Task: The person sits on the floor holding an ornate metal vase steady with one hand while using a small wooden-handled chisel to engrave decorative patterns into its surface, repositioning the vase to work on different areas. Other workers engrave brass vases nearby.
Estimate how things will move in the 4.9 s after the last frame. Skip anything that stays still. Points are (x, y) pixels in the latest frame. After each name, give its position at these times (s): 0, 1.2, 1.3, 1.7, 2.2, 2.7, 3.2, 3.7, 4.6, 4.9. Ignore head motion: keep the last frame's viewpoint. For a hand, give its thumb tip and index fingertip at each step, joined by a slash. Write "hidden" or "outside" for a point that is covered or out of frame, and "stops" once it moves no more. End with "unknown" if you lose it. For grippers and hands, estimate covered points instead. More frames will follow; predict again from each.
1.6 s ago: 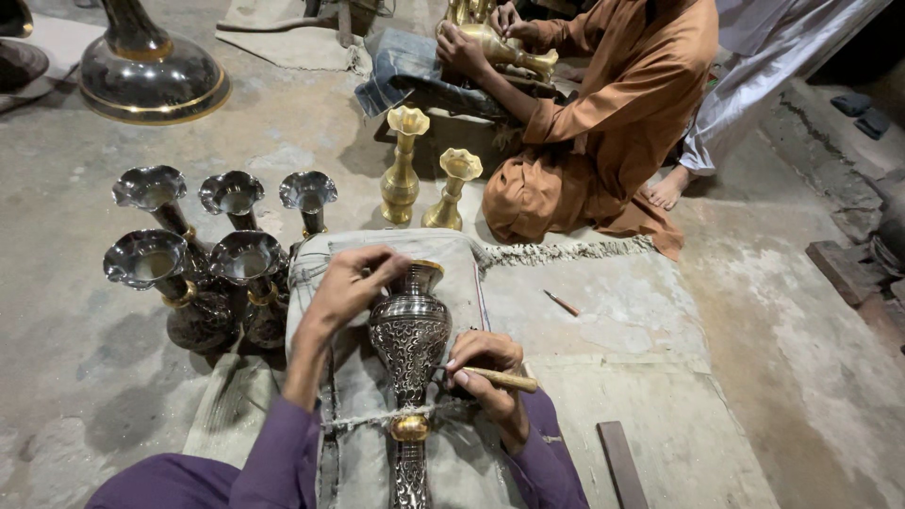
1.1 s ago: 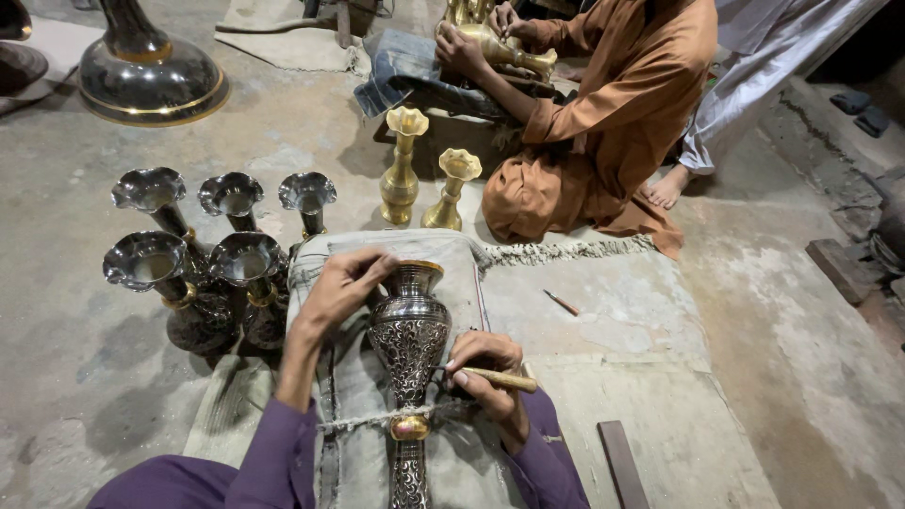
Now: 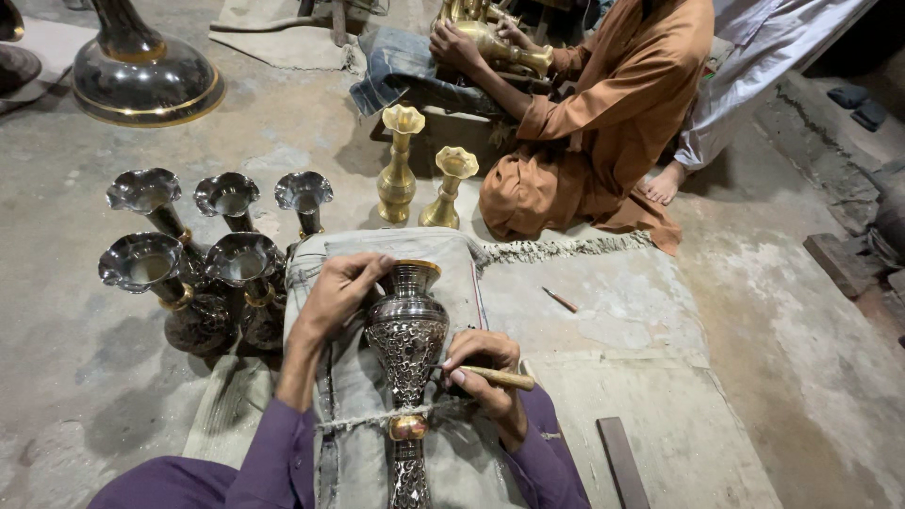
left hand: (389, 264)/(398, 263) (396, 264)/(402, 266) (388, 264)/(394, 269) (392, 264)/(396, 261) (398, 269)/(393, 271) (403, 269)/(399, 270) (396, 268)/(397, 269) (399, 269)/(394, 273) (395, 274)/(390, 282) (389, 270)/(388, 273)

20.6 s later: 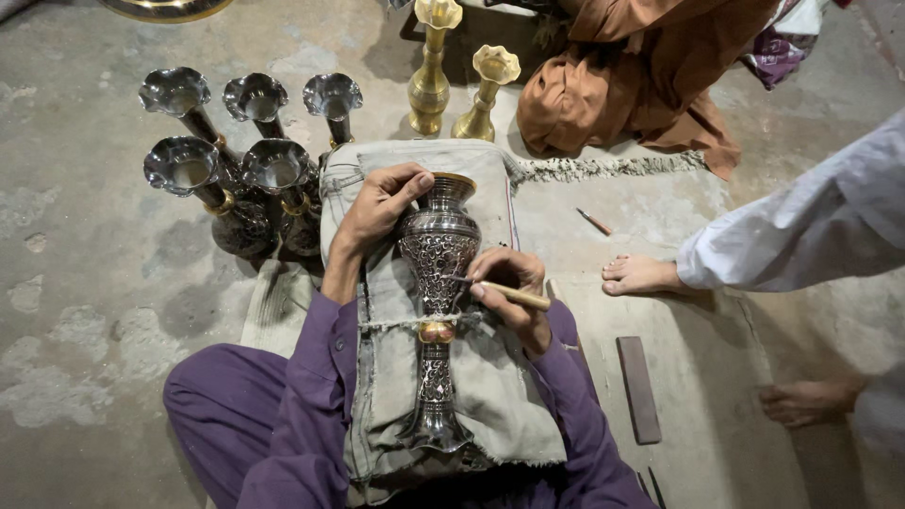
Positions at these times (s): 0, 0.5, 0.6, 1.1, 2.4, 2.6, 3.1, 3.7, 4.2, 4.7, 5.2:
small chisel with pale wooden handle: (506, 291) (507, 290) (508, 289) (506, 288) (531, 324) (494, 412) (471, 445) (518, 189) (505, 186) (498, 189) (501, 199)
left hand: (427, 179)/(435, 190) (427, 179)/(435, 190) (427, 180)/(436, 190) (428, 180)/(436, 188) (448, 175)/(452, 180) (440, 170)/(448, 179) (459, 174)/(455, 169) (444, 167)/(454, 170) (437, 174)/(441, 175) (430, 176)/(435, 182) (432, 184)/(433, 184)
right hand: (479, 287)/(481, 278) (477, 288)/(478, 279) (478, 287)/(479, 278) (478, 287)/(477, 276) (501, 323)/(475, 295) (456, 441)/(437, 406) (441, 462)/(423, 437) (479, 185)/(491, 181) (458, 184)/(485, 183) stops

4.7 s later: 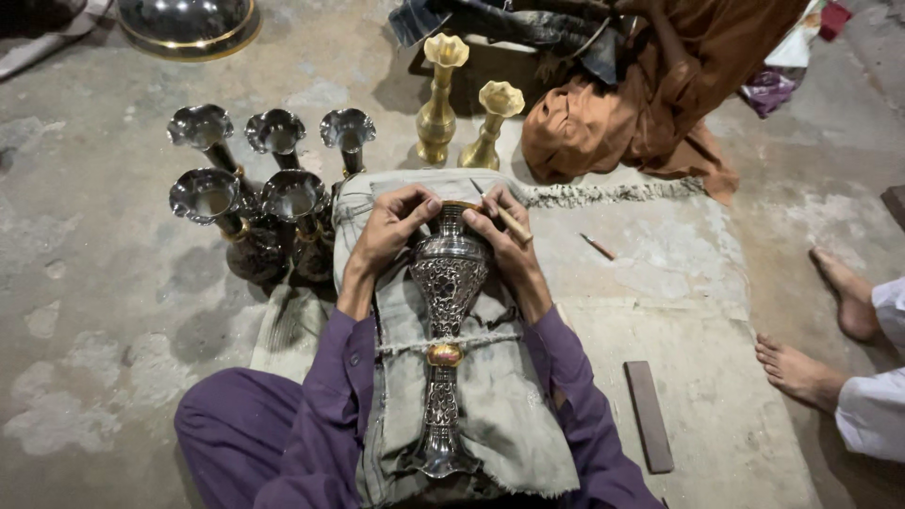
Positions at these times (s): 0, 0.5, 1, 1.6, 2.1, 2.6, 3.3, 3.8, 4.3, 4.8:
small chisel with pale wooden handle: (505, 216) (507, 225) (518, 237) (506, 219) (511, 222) (511, 222) (517, 229) (516, 228) (511, 231) (543, 220)
left hand: (439, 204)/(443, 210) (440, 212)/(441, 211) (448, 211)/(450, 214) (441, 213)/(446, 215) (442, 217)/(442, 217) (447, 216)/(447, 215) (439, 218)/(444, 219) (442, 214)/(443, 215) (458, 213)/(455, 209) (409, 187)/(440, 194)
right hand: (465, 215)/(491, 214) (465, 212)/(494, 215) (468, 253)/(500, 224) (458, 250)/(490, 212) (465, 256)/(496, 214) (464, 256)/(496, 213) (474, 257)/(502, 214) (475, 258)/(504, 217) (470, 257)/(499, 216) (547, 196)/(533, 203)

